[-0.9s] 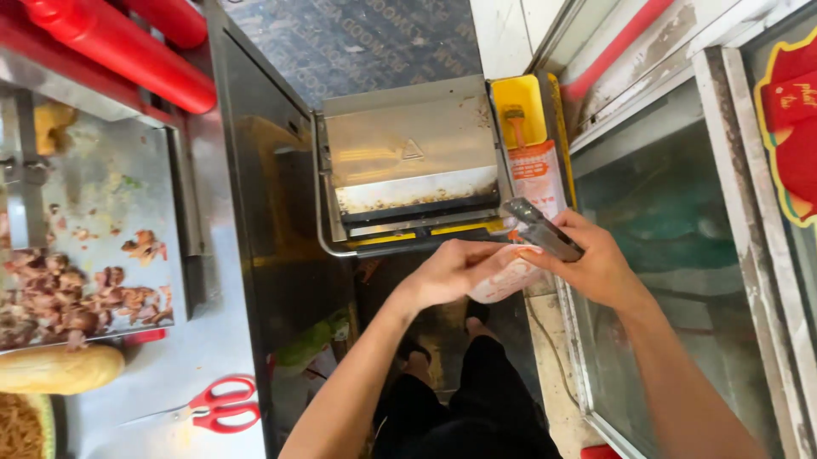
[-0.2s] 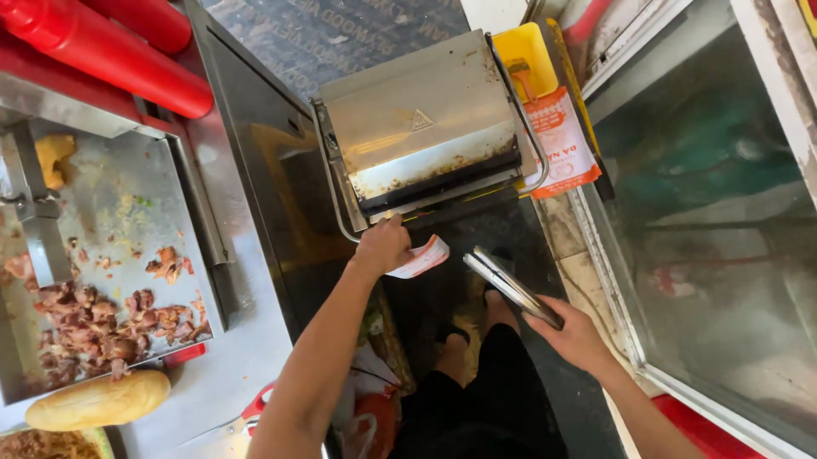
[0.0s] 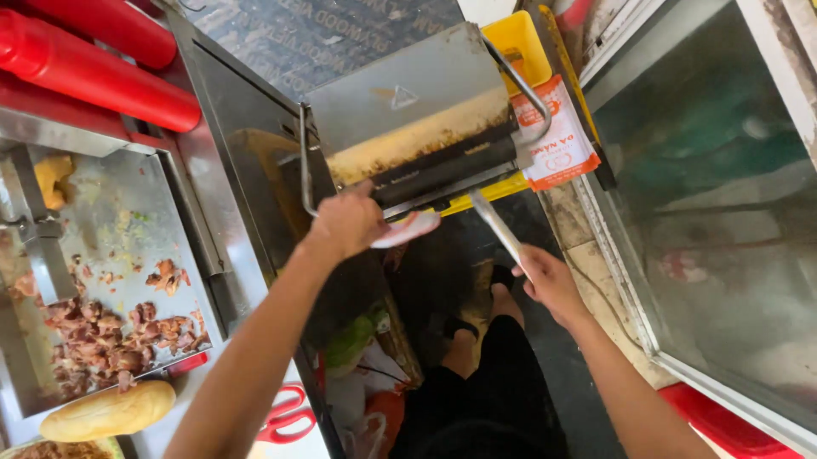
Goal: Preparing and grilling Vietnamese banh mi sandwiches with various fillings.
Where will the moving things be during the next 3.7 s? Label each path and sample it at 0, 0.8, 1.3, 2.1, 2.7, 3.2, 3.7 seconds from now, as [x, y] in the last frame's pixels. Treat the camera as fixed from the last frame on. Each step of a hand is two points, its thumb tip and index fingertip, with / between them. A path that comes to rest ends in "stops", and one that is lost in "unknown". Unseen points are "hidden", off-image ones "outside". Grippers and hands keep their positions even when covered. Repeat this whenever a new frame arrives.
metal tongs: [499, 232] [587, 286] [590, 347] outside [282, 432] [560, 341] [519, 244]
white and orange paper sandwich bag: [407, 229] [418, 278] [425, 362] outside outside hidden hidden
steel sandwich press lid: [408, 112] [448, 146] [498, 166] [498, 166] [498, 166] [465, 165] [491, 127]
grilled banh mi sandwich: hidden [559, 237] [504, 276] outside outside hidden hidden
left hand: [386, 230]/[378, 225] [408, 272]/[396, 272] [413, 336]/[399, 353] outside outside [456, 304]/[443, 286] [433, 205]/[418, 204]
right hand: [522, 257]/[519, 250] [613, 324]/[604, 313] [635, 384]/[609, 357] outside [331, 457]/[324, 432] [589, 364]/[582, 353] [536, 262]/[544, 250]

